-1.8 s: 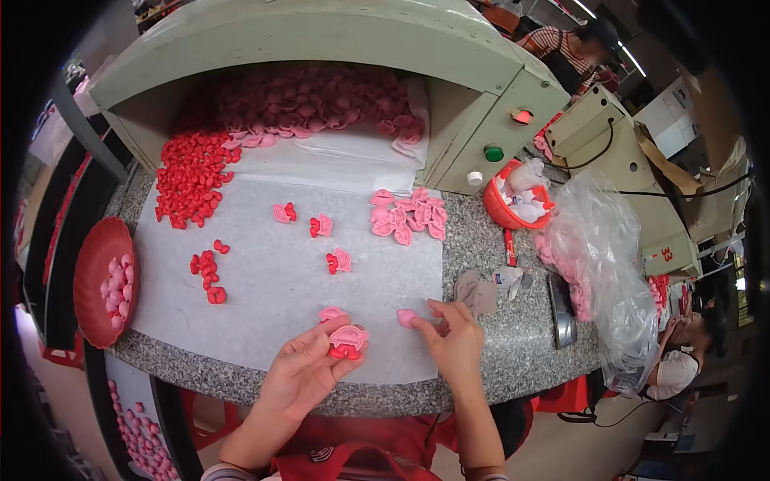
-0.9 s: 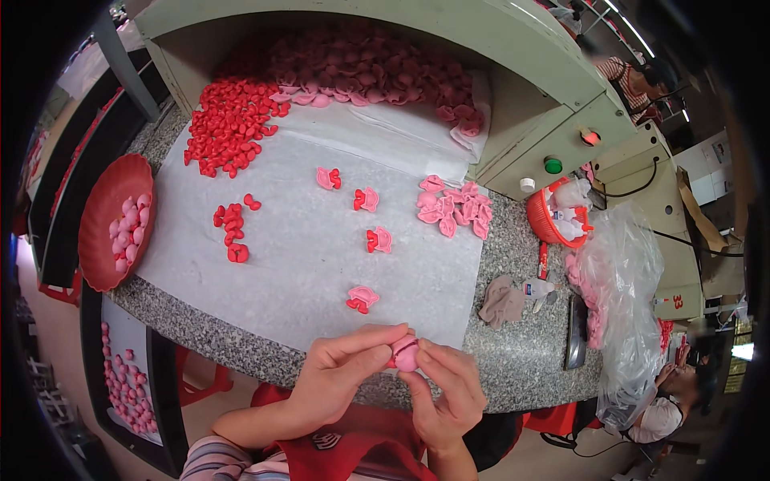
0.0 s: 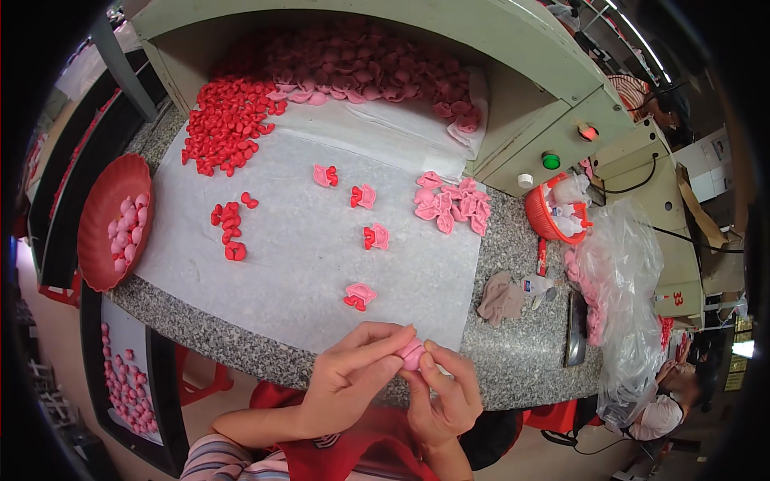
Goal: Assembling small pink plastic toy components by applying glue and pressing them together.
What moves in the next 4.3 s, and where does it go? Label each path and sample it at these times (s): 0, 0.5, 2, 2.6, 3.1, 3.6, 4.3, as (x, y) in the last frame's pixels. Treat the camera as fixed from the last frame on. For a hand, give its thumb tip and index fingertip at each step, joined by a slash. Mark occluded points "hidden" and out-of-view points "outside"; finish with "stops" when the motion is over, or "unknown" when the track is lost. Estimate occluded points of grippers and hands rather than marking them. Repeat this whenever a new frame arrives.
pink toy half with red feet: (407, 350) (417, 357) (409, 366) (404, 372) (409, 379) (406, 375) (403, 366)
rounded pink toy shell half: (414, 357) (423, 363) (411, 372) (405, 378) (409, 382) (406, 379) (403, 370)
left hand: (391, 362)/(412, 336) (406, 376)/(422, 339) (399, 376)/(415, 354) (388, 378)/(408, 355) (398, 384)/(419, 369) (394, 380)/(415, 368) (394, 373)/(411, 355)
right hand: (404, 367)/(422, 355) (417, 371)/(431, 365) (409, 377)/(424, 381) (401, 395)/(417, 366) (398, 397)/(417, 370) (399, 389)/(413, 367) (396, 382)/(413, 358)

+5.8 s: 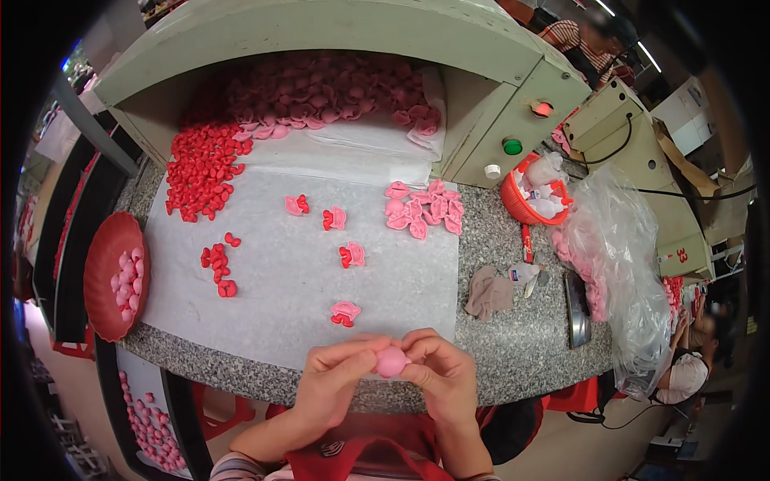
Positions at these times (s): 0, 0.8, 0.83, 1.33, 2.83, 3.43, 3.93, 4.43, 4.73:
pink toy half with red feet: (390, 358) (392, 384) (391, 382) (386, 376) (372, 358) (360, 376) (361, 355) stops
rounded pink toy shell half: (390, 362) (391, 376) (391, 373) (379, 369) (366, 363) (360, 369) (367, 361) stops
left hand: (360, 355)/(375, 340) (373, 397)/(382, 388) (373, 394)/(381, 385) (370, 382)/(372, 372) (356, 359)/(363, 342) (346, 387)/(362, 358) (341, 356)/(363, 342) (327, 345)/(361, 336) (320, 349)/(353, 330)
right hand: (402, 371)/(405, 357) (403, 366)/(374, 360) (402, 364)/(374, 358) (371, 388)/(393, 369) (360, 372)/(381, 349) (361, 384)/(380, 371) (351, 373)/(377, 352) (355, 372)/(375, 371) (362, 366)/(383, 362)

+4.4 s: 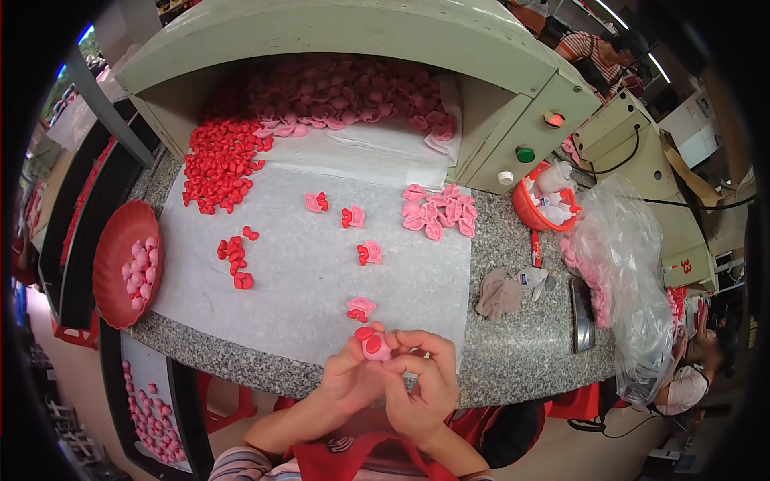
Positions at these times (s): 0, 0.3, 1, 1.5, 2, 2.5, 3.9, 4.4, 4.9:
pink toy half with red feet: (373, 344) (374, 346) (368, 365) (372, 368) (384, 374) (384, 374) (379, 369) (374, 371) (383, 352)
rounded pink toy shell half: (379, 351) (380, 351) (377, 367) (380, 370) (393, 378) (393, 378) (388, 372) (382, 376) (390, 358)
left hand: (344, 338)/(377, 330) (339, 341)/(372, 323) (381, 388)/(380, 354) (386, 389)/(384, 360) (385, 390)/(391, 366) (389, 379)/(384, 372) (384, 402)/(395, 359) (377, 401)/(384, 364) (388, 378)/(389, 333)
right hand: (370, 365)/(391, 364) (378, 360)/(399, 355) (387, 372)/(394, 364) (390, 375)/(398, 369) (342, 389)/(374, 326) (343, 383)/(368, 336) (383, 385)/(400, 374) (383, 380)/(392, 375) (374, 374)/(397, 343)

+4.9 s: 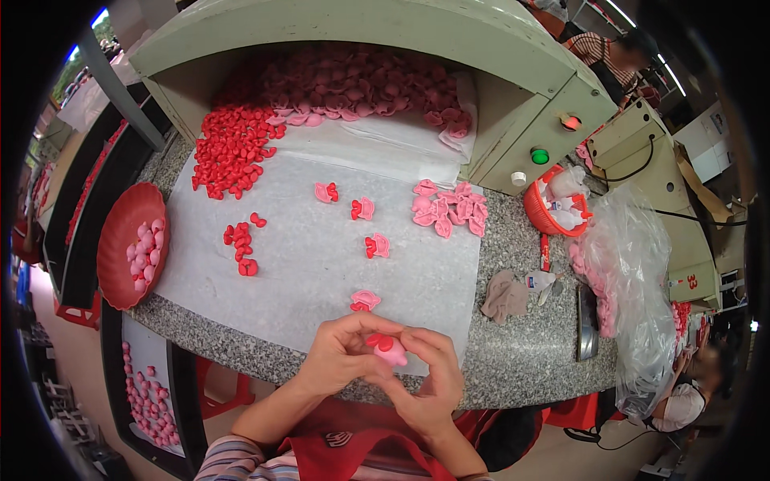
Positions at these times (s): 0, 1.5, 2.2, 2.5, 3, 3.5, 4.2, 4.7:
pink toy half with red feet: (386, 348) (404, 347) (402, 342) (399, 344) (396, 345) (342, 308) (347, 336) (348, 336)
rounded pink toy shell half: (392, 355) (397, 345) (398, 339) (394, 342) (391, 342) (336, 307) (345, 332) (346, 333)
left hand: (389, 375)/(393, 329) (384, 335)/(394, 324) (391, 352)/(397, 322) (389, 353)/(396, 332) (388, 351)/(394, 326) (334, 312)/(336, 297) (342, 351)/(343, 308) (345, 351)/(344, 311)
right hand: (375, 369)/(401, 339) (392, 359)/(418, 341) (398, 353)/(419, 328) (394, 355)/(412, 331) (392, 352)/(408, 331) (363, 339)/(374, 315) (359, 350)/(363, 331) (360, 350)/(359, 342)

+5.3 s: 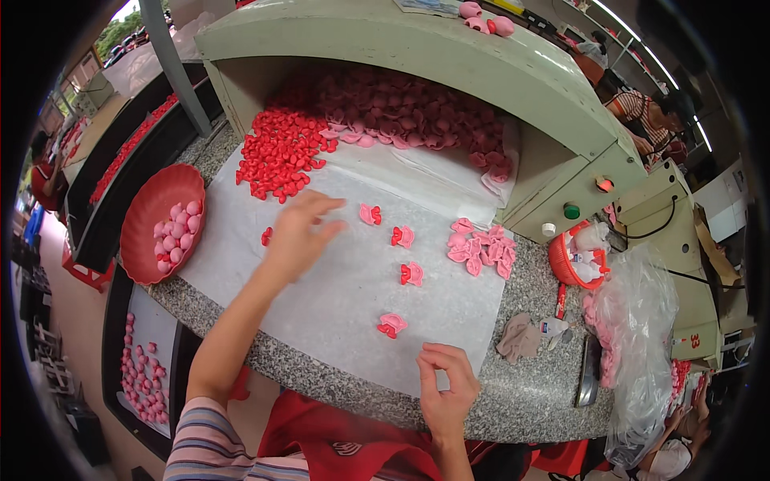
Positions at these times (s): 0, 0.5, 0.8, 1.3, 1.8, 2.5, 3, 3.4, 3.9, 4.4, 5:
pink toy half with red feet: (403, 237) (399, 300) (440, 358) (433, 365) (427, 370) (428, 372) hidden hidden hidden (422, 374) (415, 370)
small white glue bottle: (552, 327) (552, 327) (551, 325) (505, 411) (465, 440) (468, 439) (469, 439) (471, 439) (468, 439) (474, 433) (485, 428)
left hand: (339, 226)/(341, 201) (401, 280)/(403, 283) (418, 344)/(437, 339) (407, 363)/(431, 343) (403, 378)/(424, 344) (406, 378)/(425, 345) unknown
right hand: (426, 360)/(428, 356) (551, 355)/(577, 355) (545, 331)/(559, 327) (501, 417)/(512, 397) (442, 437)/(462, 421) (446, 434)/(463, 418) (445, 434)/(462, 417) (447, 433)/(464, 417) (440, 434)/(461, 417) (448, 429)/(467, 411) (456, 425)/(476, 408)

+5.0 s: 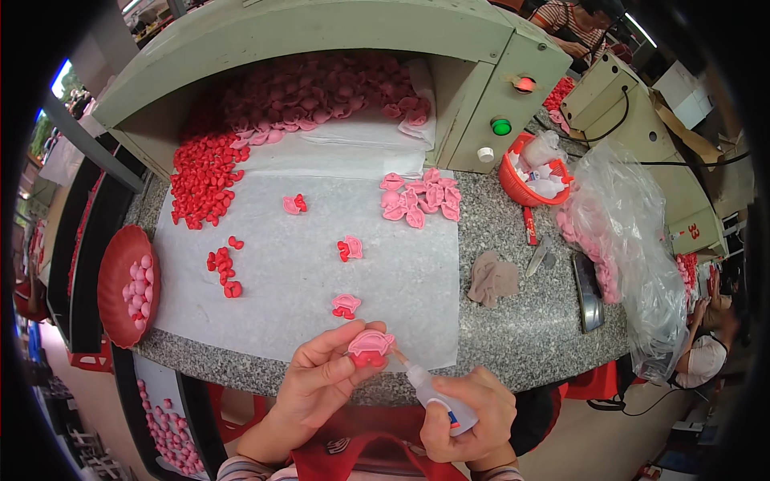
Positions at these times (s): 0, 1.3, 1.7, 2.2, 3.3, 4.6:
small white glue bottle: (442, 403) (443, 399) (436, 403) (431, 407) (424, 415) (420, 416)
right hand: (432, 397)/(442, 376) (434, 396)/(444, 375) (427, 398)/(436, 377) (423, 402)/(431, 381) (415, 410)/(422, 389) (411, 413)/(416, 388)

